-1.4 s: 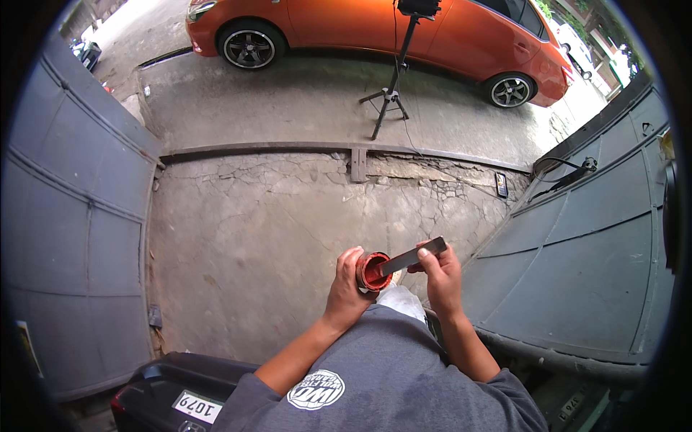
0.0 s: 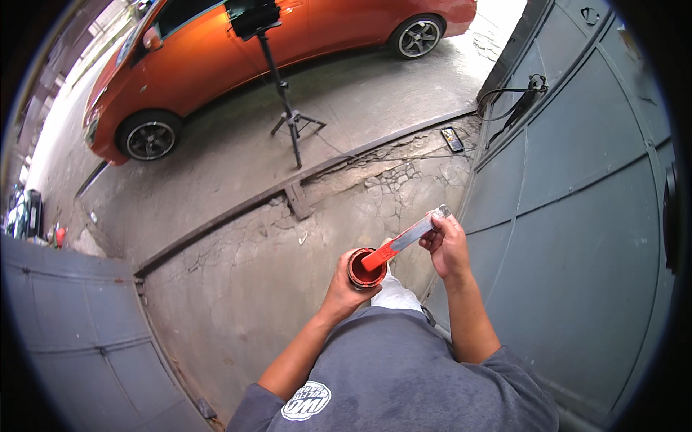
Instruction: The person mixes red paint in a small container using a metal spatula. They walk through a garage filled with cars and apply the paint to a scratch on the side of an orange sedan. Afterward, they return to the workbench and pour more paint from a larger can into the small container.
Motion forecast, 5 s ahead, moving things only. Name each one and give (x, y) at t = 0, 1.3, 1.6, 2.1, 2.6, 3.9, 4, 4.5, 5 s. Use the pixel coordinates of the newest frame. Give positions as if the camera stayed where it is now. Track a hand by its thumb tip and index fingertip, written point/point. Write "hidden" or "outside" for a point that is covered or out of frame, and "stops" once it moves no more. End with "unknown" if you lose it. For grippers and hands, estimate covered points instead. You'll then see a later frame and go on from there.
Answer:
small round container of red paint: (367, 269) (417, 68) (392, 40) (370, 1) outside outside stops
flat metal spatula: (405, 239) (443, 58) (412, 25) outside outside outside outside stops
left hand: (384, 288)/(364, 251) (423, 77)/(419, 63) (401, 46)/(390, 37) (382, 3)/outside outside outside stops
right hand: (437, 217)/(432, 216) (462, 50)/(460, 51) (426, 16)/(424, 18) outside outside outside outside stops

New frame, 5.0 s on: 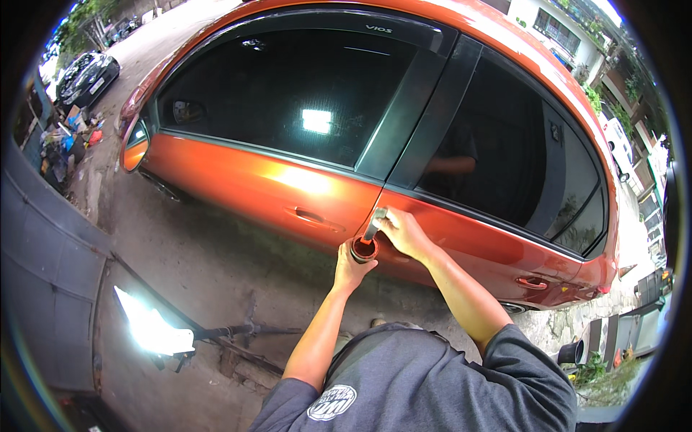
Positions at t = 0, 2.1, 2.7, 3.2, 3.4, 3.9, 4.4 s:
small round container of red paint: (363, 249) (376, 268) (385, 290) (388, 285) (373, 291) (354, 300) (370, 330)
flat metal spatula: (373, 226) (403, 236) (418, 262) (414, 266) (388, 291) (359, 306) (381, 329)
left hand: (375, 263)/(359, 240) (385, 285)/(370, 253) (390, 311)/(384, 273) (392, 305)/(388, 267) (382, 308)/(372, 271) (367, 315)/(345, 284) (386, 336)/(355, 319)
right hand: (377, 221)/(376, 218) (424, 210)/(419, 209) (444, 239)/(439, 239) (425, 261)/(424, 259) (396, 296)/(396, 285) (369, 310)/(367, 303) (389, 332)/(388, 326)

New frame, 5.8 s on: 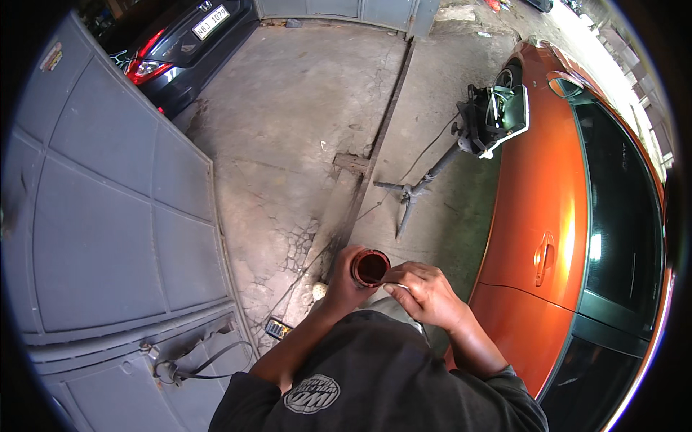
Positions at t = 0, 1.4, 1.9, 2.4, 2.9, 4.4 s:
small round container of red paint: (370, 269) (311, 252) (273, 199) (310, 96) (343, 105) (264, 265)
flat metal spatula: (390, 284) (313, 218) (274, 154) (323, 59) (371, 104) (246, 279)
left hand: (380, 286)/(363, 249) (328, 274)/(305, 234) (290, 217)/(270, 184) (313, 111)/(313, 89) (330, 115)/(356, 102) (247, 258)/(273, 279)
right hand: (392, 288)/(394, 280) (320, 195)/(321, 192) (273, 141)/(274, 146) (327, 50)/(328, 57) (394, 109)/(392, 113) (243, 285)/(243, 290)

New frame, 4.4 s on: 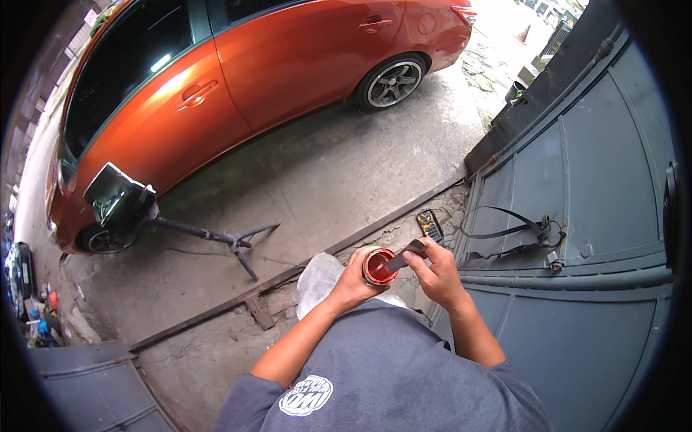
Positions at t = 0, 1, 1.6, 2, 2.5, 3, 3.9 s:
small round container of red paint: (379, 268) (322, 100) (361, 72) (426, 57) (444, 47) (432, 21) (414, 9)
flat metal spatula: (400, 259) (323, 64) (367, 34) (439, 27) (457, 23) (440, 2) outside
left hand: (392, 287)/(381, 249) (335, 109)/(316, 88) (376, 79)/(357, 63) (438, 67)/(422, 49) (454, 54)/(440, 40) (440, 27)/(425, 15) (421, 13)/(406, 7)
right hand: (407, 255)/(410, 252) (324, 63)/(327, 59) (369, 34)/(370, 33) (440, 28)/(439, 27) (459, 25)/(458, 22) (445, 4)/outside outside

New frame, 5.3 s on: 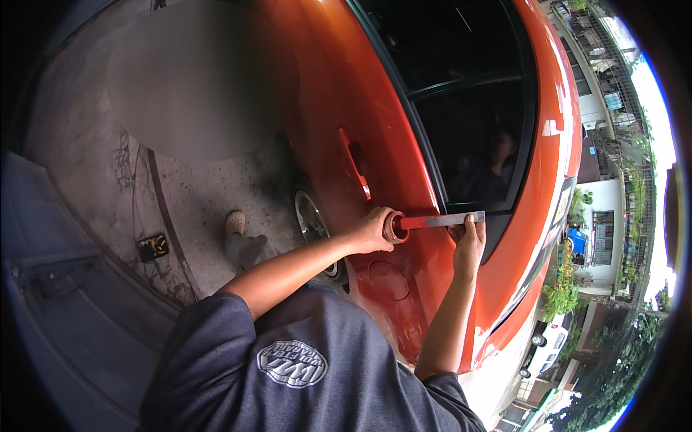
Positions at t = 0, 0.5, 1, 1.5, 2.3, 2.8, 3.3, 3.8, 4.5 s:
small round container of red paint: (396, 227) (371, 223) (210, 188) (82, 116) hidden hidden hidden hidden hidden
flat metal spatula: (441, 220) (406, 212) (214, 149) (87, 93) hidden hidden hidden hidden hidden
left hand: (391, 246)/(397, 214) (369, 245)/(374, 208) (219, 210)/(208, 167) (91, 124)/(79, 105) unknown
right hand: (471, 215)/(466, 212) (432, 202)/(426, 203) (221, 132)/(229, 126) (200, 144)/(210, 147) (97, 74)/(102, 75) (106, 78)/(109, 77) (72, 61)/(75, 59) unknown

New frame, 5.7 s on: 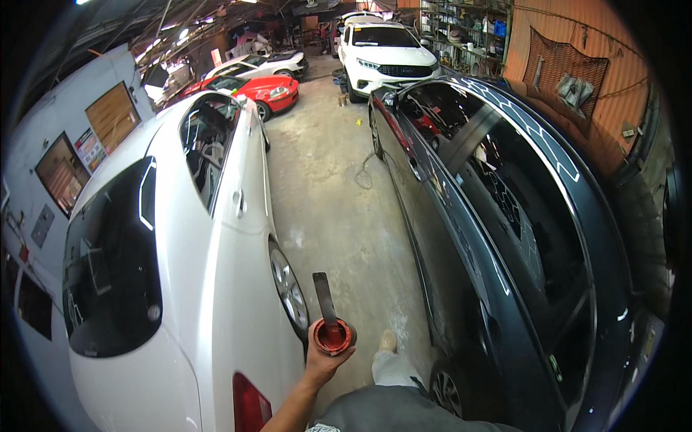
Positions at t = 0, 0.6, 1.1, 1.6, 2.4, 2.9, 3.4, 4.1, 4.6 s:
small round container of red paint: (333, 337) (307, 173) (303, 118) (302, 95) (300, 75) (301, 69) (304, 66) hidden hidden
flat metal spatula: (327, 306) (300, 158) (302, 110) (300, 90) (300, 72) (300, 67) (303, 63) hidden hidden
left hand: (355, 348)/(328, 319) (322, 177)/(303, 168) (312, 121)/(302, 116) (309, 95)/(301, 93) (304, 76)/(300, 74) (305, 70)/(301, 69) (306, 68)/(305, 65) (317, 57)/(317, 55) (320, 55)/(321, 53)
right hand: (437, 420)/(438, 426) (383, 190)/(386, 192) (384, 216)/(388, 222) (356, 138)/(358, 141) (346, 128)/(348, 131) (325, 82)/(326, 84) (332, 103)/(334, 105) (324, 72)/(325, 73) (318, 91)/(318, 93)

